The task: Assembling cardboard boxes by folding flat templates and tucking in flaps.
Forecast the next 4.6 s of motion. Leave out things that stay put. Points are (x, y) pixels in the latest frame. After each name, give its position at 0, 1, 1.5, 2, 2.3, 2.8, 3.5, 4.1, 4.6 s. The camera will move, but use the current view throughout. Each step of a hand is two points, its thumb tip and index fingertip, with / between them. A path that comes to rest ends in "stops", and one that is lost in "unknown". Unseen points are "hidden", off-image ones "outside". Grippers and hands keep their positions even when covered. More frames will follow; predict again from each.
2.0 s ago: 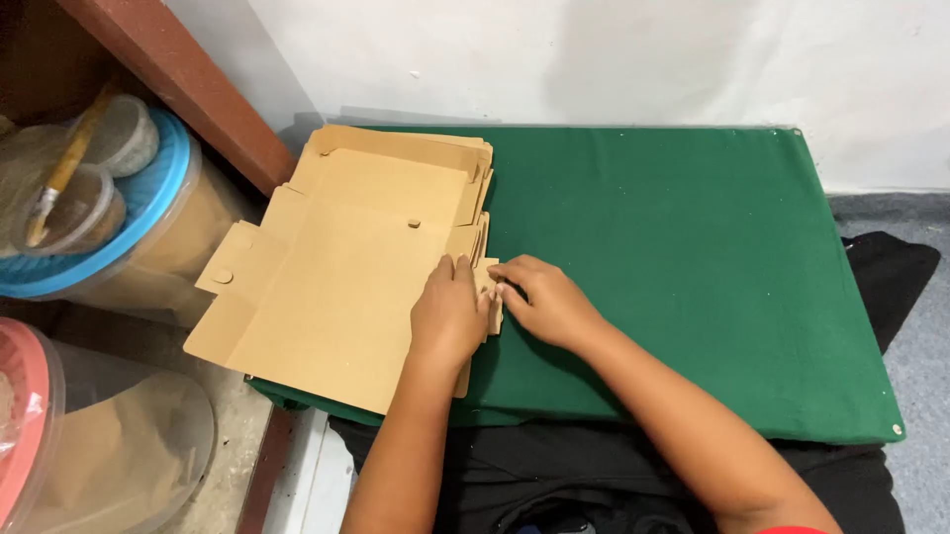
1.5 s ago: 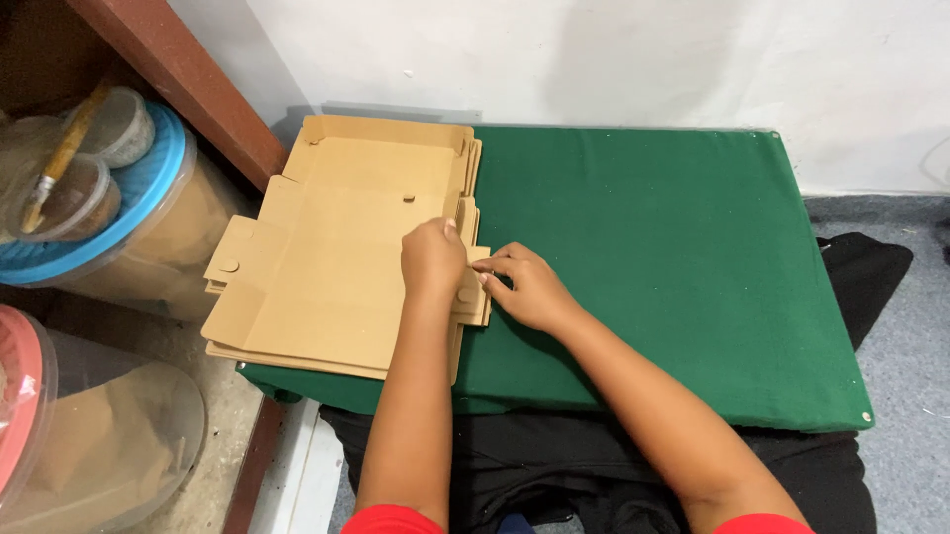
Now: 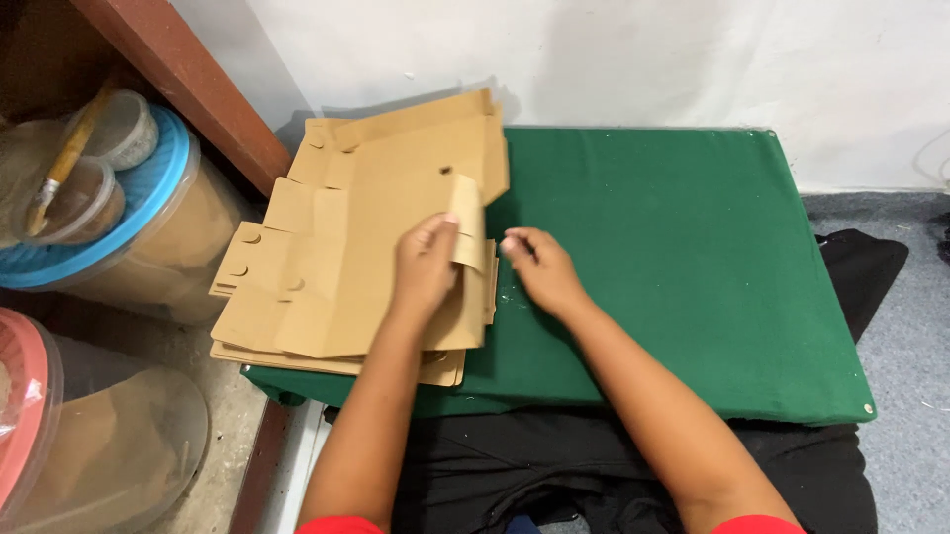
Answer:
brown cardboard box template: (398, 237) (645, 267) (659, 259) (652, 242) (660, 242) (649, 236) (644, 236) stops
left hand: (446, 220)/(459, 214) (544, 298)/(519, 252) (515, 289)/(513, 258) (608, 365)/(610, 297) (607, 324)/(593, 295) (614, 276)/(587, 280) (598, 272)/(594, 253) (605, 267)/(596, 238) (601, 264)/(592, 235)
right hand: (508, 246)/(509, 236) (743, 266)/(786, 210) (629, 296)/(635, 256) (623, 271)/(631, 235) (635, 311)/(635, 274) (691, 290)/(712, 281) (687, 267)/(718, 272) (675, 271)/(684, 236) (634, 277)/(655, 238)

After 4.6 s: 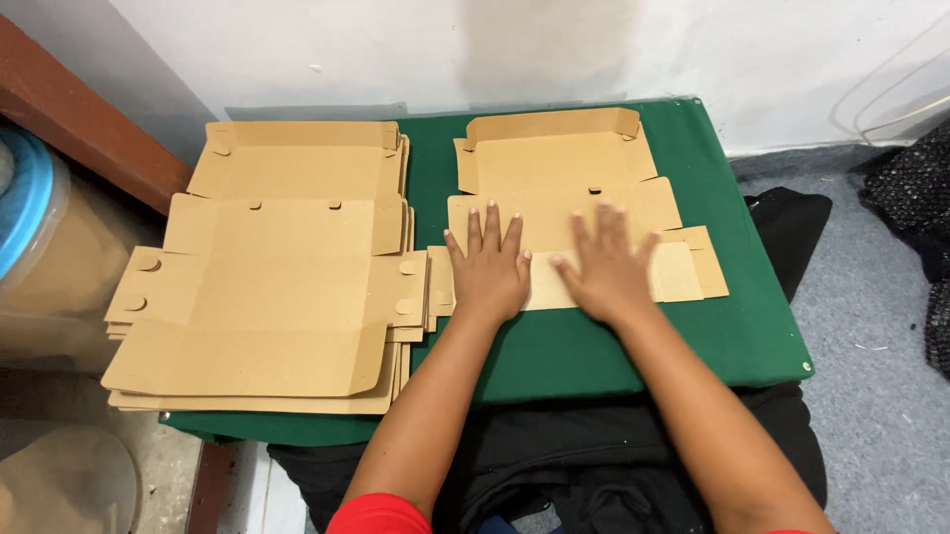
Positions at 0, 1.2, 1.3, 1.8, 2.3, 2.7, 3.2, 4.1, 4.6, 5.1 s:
left hand: (524, 249)/(515, 220) (525, 247)/(517, 218) (526, 249)/(518, 219) (524, 248)/(516, 218) (523, 247)/(517, 218) (525, 247)/(517, 218) (521, 246)/(517, 217) (512, 246)/(481, 218) (508, 251)/(477, 219) (533, 263)/(509, 227)
right hand: (559, 259)/(578, 216) (628, 233)/(647, 199) (619, 238)/(646, 201) (597, 242)/(615, 204) (533, 260)/(538, 222) (623, 234)/(642, 199) (565, 247)/(571, 211) (610, 249)/(631, 215) (620, 256)/(641, 220) (596, 262)/(613, 224)

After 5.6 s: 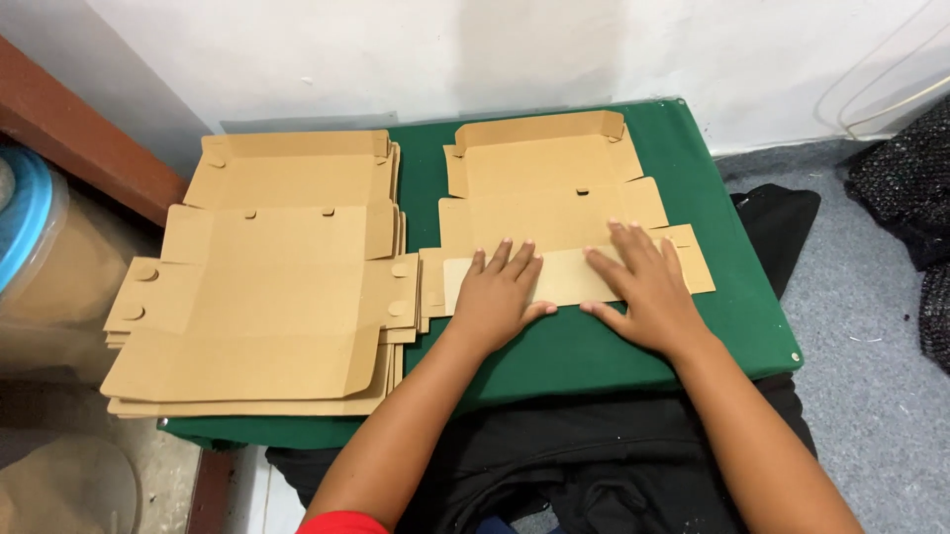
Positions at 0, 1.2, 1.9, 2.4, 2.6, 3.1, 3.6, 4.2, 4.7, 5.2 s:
brown cardboard box template: (552, 215) (571, 261) (574, 259) (571, 258) (571, 256) (567, 260) (561, 245) (558, 237) (564, 235) (568, 237)
left hand: (553, 307)/(538, 258) (550, 261)/(532, 256) (516, 241)/(517, 218) (530, 225)/(528, 212) (492, 225)/(495, 204) (498, 232)/(500, 215) (506, 220)/(515, 210) (506, 238)/(503, 213) (513, 243)/(504, 215) (523, 250)/(500, 220)
right hand: (584, 306)/(585, 251) (578, 262)/(592, 232) (648, 244)/(653, 243) (589, 250)/(596, 240) (655, 239)/(661, 236) (623, 240)/(627, 239) (623, 224)/(627, 224) (637, 230)/(643, 219) (629, 232)/(641, 200) (610, 245)/(633, 211)

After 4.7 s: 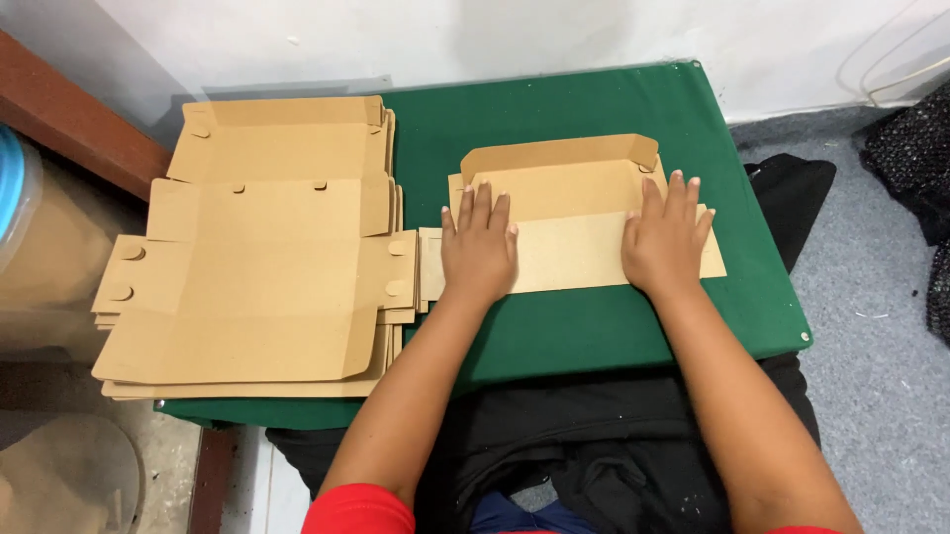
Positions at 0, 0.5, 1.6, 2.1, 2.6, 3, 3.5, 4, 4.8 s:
brown cardboard box template: (566, 220) (570, 222) (557, 219) (558, 224) (554, 216) (559, 219) (557, 219) (563, 216) (594, 140)
left hand: (511, 227)/(502, 197) (523, 235)/(498, 202) (501, 225)/(489, 194) (541, 247)/(523, 212) (505, 226)/(496, 196) (531, 240)/(528, 208) (533, 240)/(526, 207) (541, 238)/(518, 204) (465, 129)/(459, 121)
right hand: (634, 217)/(649, 183) (614, 230)/(640, 194) (608, 235)/(629, 198) (621, 239)/(643, 202) (612, 232)/(637, 194) (586, 246)/(600, 200) (591, 246)/(604, 206) (587, 247)/(600, 208) (614, 237)/(619, 229)

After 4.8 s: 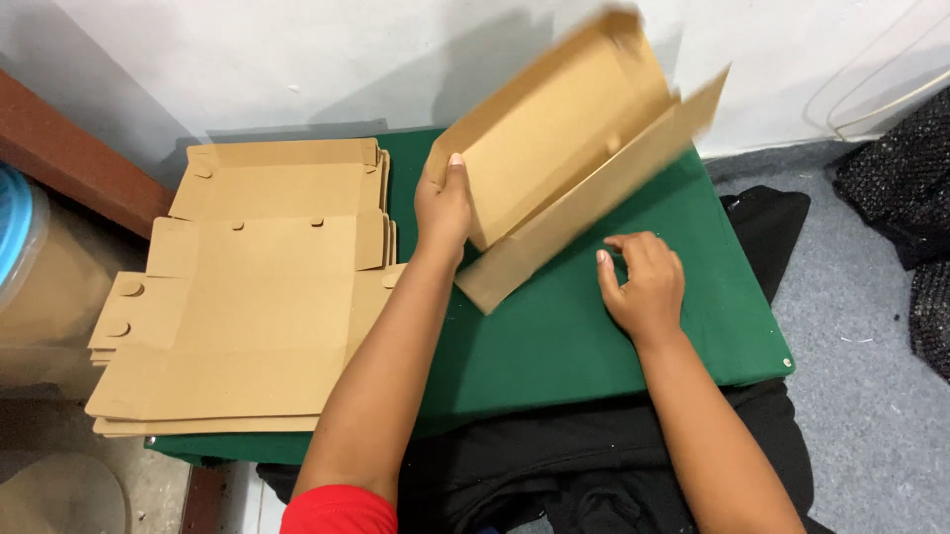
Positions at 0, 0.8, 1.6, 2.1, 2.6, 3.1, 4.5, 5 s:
brown cardboard box template: (576, 163) (541, 223) (517, 233) (524, 219) (516, 241) (507, 217) (538, 199) (540, 199)
left hand: (454, 158)/(449, 150) (380, 224)/(410, 228) (447, 261)/(429, 244) (416, 271)/(368, 209) (431, 320)/(434, 306) (416, 296)/(406, 283) (521, 245)/(517, 215) (509, 231)/(490, 203)
right hand: (600, 253)/(604, 245) (626, 245)/(626, 180) (528, 365)/(514, 264) (590, 311)/(547, 288) (576, 290)/(562, 269) (565, 196)/(566, 175) (566, 235)/(574, 235) (563, 225)/(592, 189)

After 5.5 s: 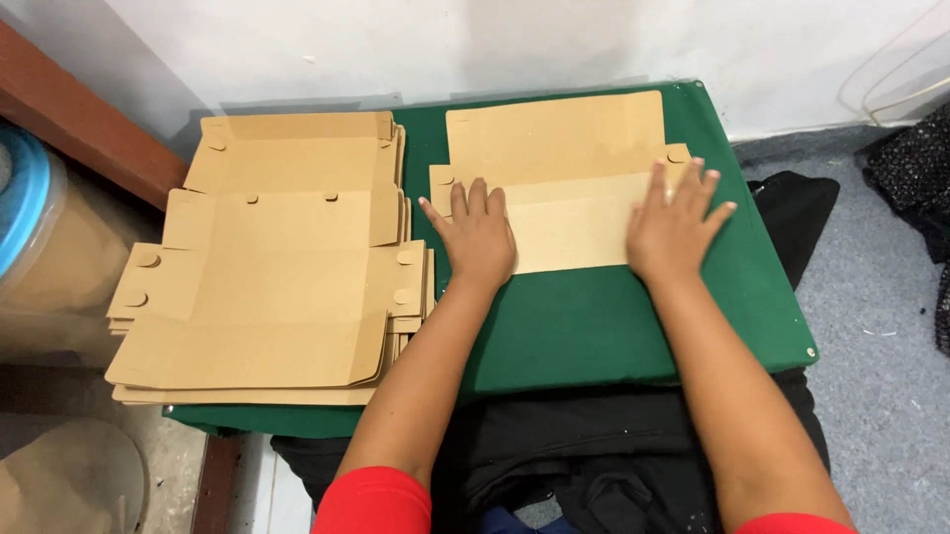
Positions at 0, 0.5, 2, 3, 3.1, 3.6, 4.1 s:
left hand: (497, 216)/(496, 195) (506, 216)/(505, 196) (539, 231)/(510, 193) (564, 245)/(561, 212) (548, 247)/(537, 208) (526, 229)/(507, 196) (530, 235)/(507, 200)
right hand: (639, 209)/(662, 166) (542, 216)/(550, 181) (612, 265)/(620, 263) (573, 241)/(571, 211) (573, 247)/(582, 208) (609, 236)/(630, 199) (589, 240)/(613, 203)

